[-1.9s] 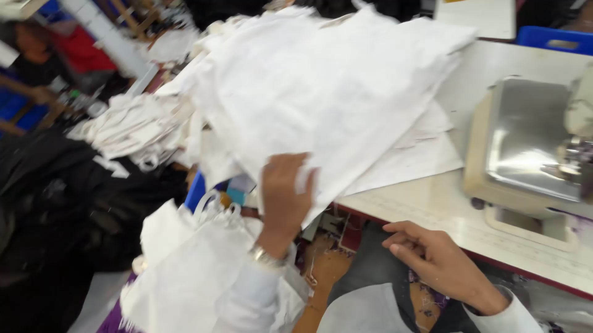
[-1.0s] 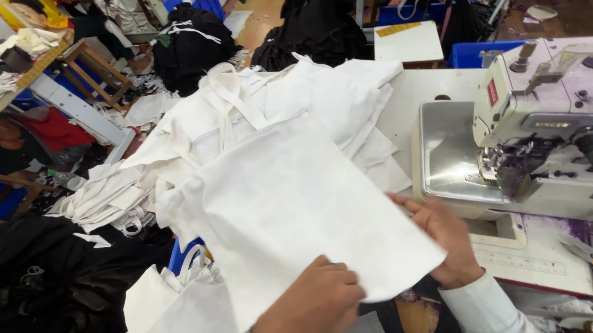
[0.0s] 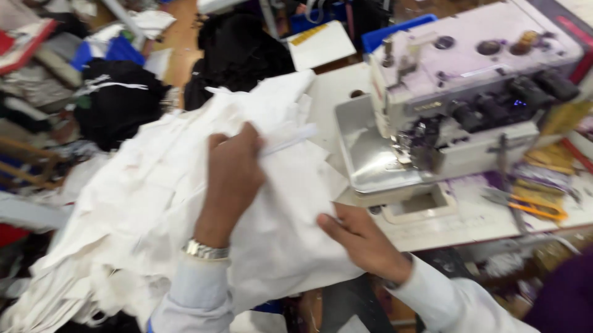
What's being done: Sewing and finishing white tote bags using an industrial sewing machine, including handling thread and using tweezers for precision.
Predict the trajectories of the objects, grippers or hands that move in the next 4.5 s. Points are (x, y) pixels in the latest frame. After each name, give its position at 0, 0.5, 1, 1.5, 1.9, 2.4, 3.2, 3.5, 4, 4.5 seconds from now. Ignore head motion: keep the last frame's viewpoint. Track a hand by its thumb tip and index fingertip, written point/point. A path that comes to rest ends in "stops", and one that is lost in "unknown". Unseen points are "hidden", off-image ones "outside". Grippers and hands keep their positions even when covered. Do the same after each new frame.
white tote bag: (283, 222) (342, 228) (340, 227) (347, 224) (349, 218) (347, 216) (323, 213) (316, 217) (300, 218) (294, 193)
left hand: (258, 140)/(257, 147) (385, 168)/(371, 171) (380, 158)/(365, 161) (377, 152)/(366, 154) (377, 143)/(366, 142) (365, 131)/(360, 130) (264, 223)/(240, 222) (247, 225)/(215, 226) (191, 203)/(197, 202) (194, 166)/(196, 169)
right hand: (320, 219)/(308, 219) (402, 227)/(382, 224) (404, 215)/(401, 234) (405, 212)/(416, 235) (409, 203)/(419, 226) (404, 197)/(412, 217) (397, 226)/(387, 228) (399, 227)/(388, 226) (405, 237)/(389, 239) (399, 220)/(403, 242)

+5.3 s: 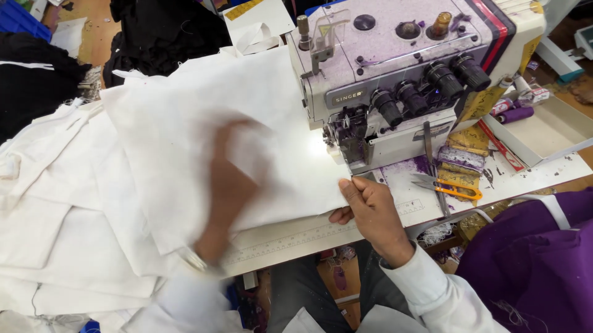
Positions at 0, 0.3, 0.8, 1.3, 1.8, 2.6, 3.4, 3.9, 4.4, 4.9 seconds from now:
white tote bag: (213, 139) (219, 146) (208, 136) (220, 183) (219, 173) (253, 180) (204, 247) (200, 260) (197, 253) (252, 275)
left hand: (260, 155)/(250, 130) (307, 200)/(326, 181) (296, 153)/(311, 136) (325, 217)/(313, 180) (307, 177)/(308, 165) (269, 63)/(259, 52) (111, 268)/(59, 250) (125, 325)/(93, 261) (127, 169)/(125, 164) (225, 211)/(227, 190)
right hand: (341, 183)/(334, 201) (341, 187)/(332, 203) (346, 184)/(339, 199) (339, 186)/(322, 194) (360, 181)/(352, 198) (285, 239)/(279, 212) outside/(207, 322) (207, 207)/(202, 170) (184, 223)/(184, 217) (272, 232)/(276, 220)

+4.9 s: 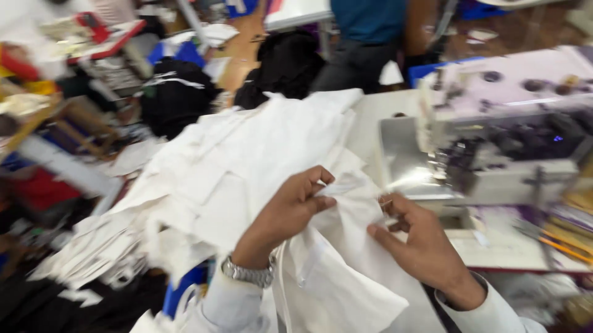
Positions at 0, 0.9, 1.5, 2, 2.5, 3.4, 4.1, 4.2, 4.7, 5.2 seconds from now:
white tote bag: (343, 259) (346, 276) (346, 272) (377, 269) (379, 252) (381, 251) (381, 248) (381, 248) (379, 245) (364, 245)
left hand: (331, 203)/(336, 187) (294, 179)/(326, 150) (258, 173)/(282, 136) (391, 200)/(387, 203) (415, 185)/(406, 184) (413, 174)/(403, 174) (413, 167)/(403, 167) (411, 166)/(402, 166) (405, 158)/(399, 156) (311, 251)/(268, 244)
right hand: (366, 228)/(367, 221) (387, 202)/(404, 220) (393, 200)/(397, 214) (405, 222)/(398, 225) (424, 209)/(411, 216) (420, 216)/(432, 239) (427, 206)/(437, 232) (427, 204)/(439, 231) (425, 200)/(438, 227) (416, 226)/(414, 234)

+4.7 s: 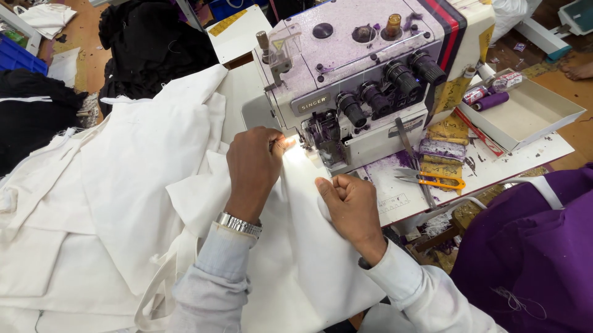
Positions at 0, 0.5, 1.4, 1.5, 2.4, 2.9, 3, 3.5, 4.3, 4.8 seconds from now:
white tote bag: (283, 245) (273, 244) (240, 238) (240, 236) (218, 210) (202, 173) (203, 169) (187, 161) (180, 145) (204, 208)
left hand: (287, 140)/(282, 138) (224, 267)/(168, 281) (170, 258)/(122, 265) (188, 262)/(150, 270) (110, 202)/(113, 204) (90, 136)/(89, 156) (97, 131)/(95, 146) (296, 219)/(306, 191) (266, 151)/(277, 148) (325, 242)/(316, 201)
right hand: (318, 180)/(338, 205) (318, 209)/(320, 217) (321, 213)/(330, 232) (322, 213)/(324, 230) (319, 202)/(332, 224) (317, 192)/(334, 214) (318, 190)/(335, 212) (316, 193)/(315, 208) (318, 196)/(313, 214) (322, 179)/(317, 202)

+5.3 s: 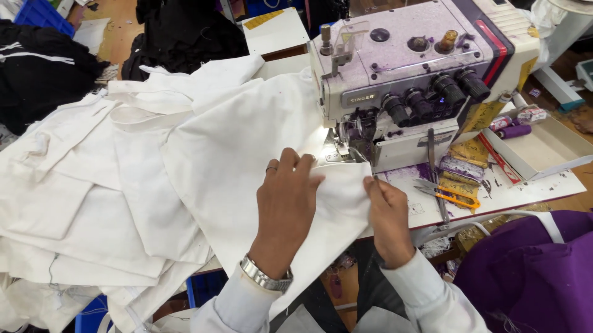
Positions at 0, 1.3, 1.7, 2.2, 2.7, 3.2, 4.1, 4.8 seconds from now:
white tote bag: (246, 171) outside outside outside outside outside outside hidden
white tote bag: (153, 185) (153, 185) (153, 185) (161, 152) (177, 141) (200, 205) (245, 241) (250, 263)
left hand: (317, 182)/(310, 166) outside outside (219, 182)/(213, 163) (195, 209)/(185, 207) (279, 294)/(274, 278) (250, 193)/(241, 190) (285, 181)/(282, 173)

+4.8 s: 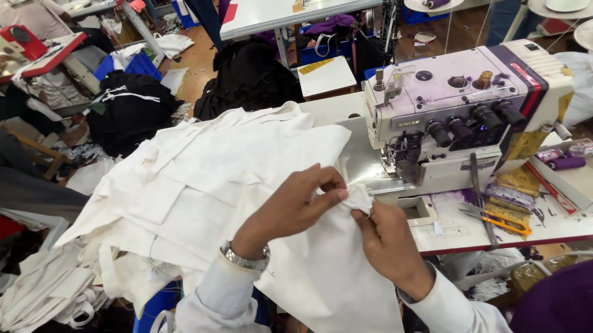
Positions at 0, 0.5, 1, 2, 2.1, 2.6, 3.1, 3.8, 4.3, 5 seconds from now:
white tote bag: (320, 259) (334, 242) (342, 230) (347, 230) (349, 231) (350, 227) (350, 226) (352, 222) (326, 223) (317, 218)
left hand: (343, 197)/(339, 191) (367, 185)/(359, 183) (374, 172)/(367, 176) (376, 174)/(367, 170) (377, 173)/(368, 170) (375, 163)/(367, 159) (372, 158)/(364, 153) (361, 150)/(354, 139) (293, 267)/(273, 271) (234, 214)/(231, 207)
right hand: (354, 212)/(356, 211) (385, 191)/(380, 208) (391, 178)/(392, 198) (393, 199)/(401, 218) (393, 199)/(400, 217) (390, 189)/(393, 206) (390, 190)/(392, 204) (393, 195)/(399, 209) (393, 215)/(399, 226) (394, 228)/(379, 234)

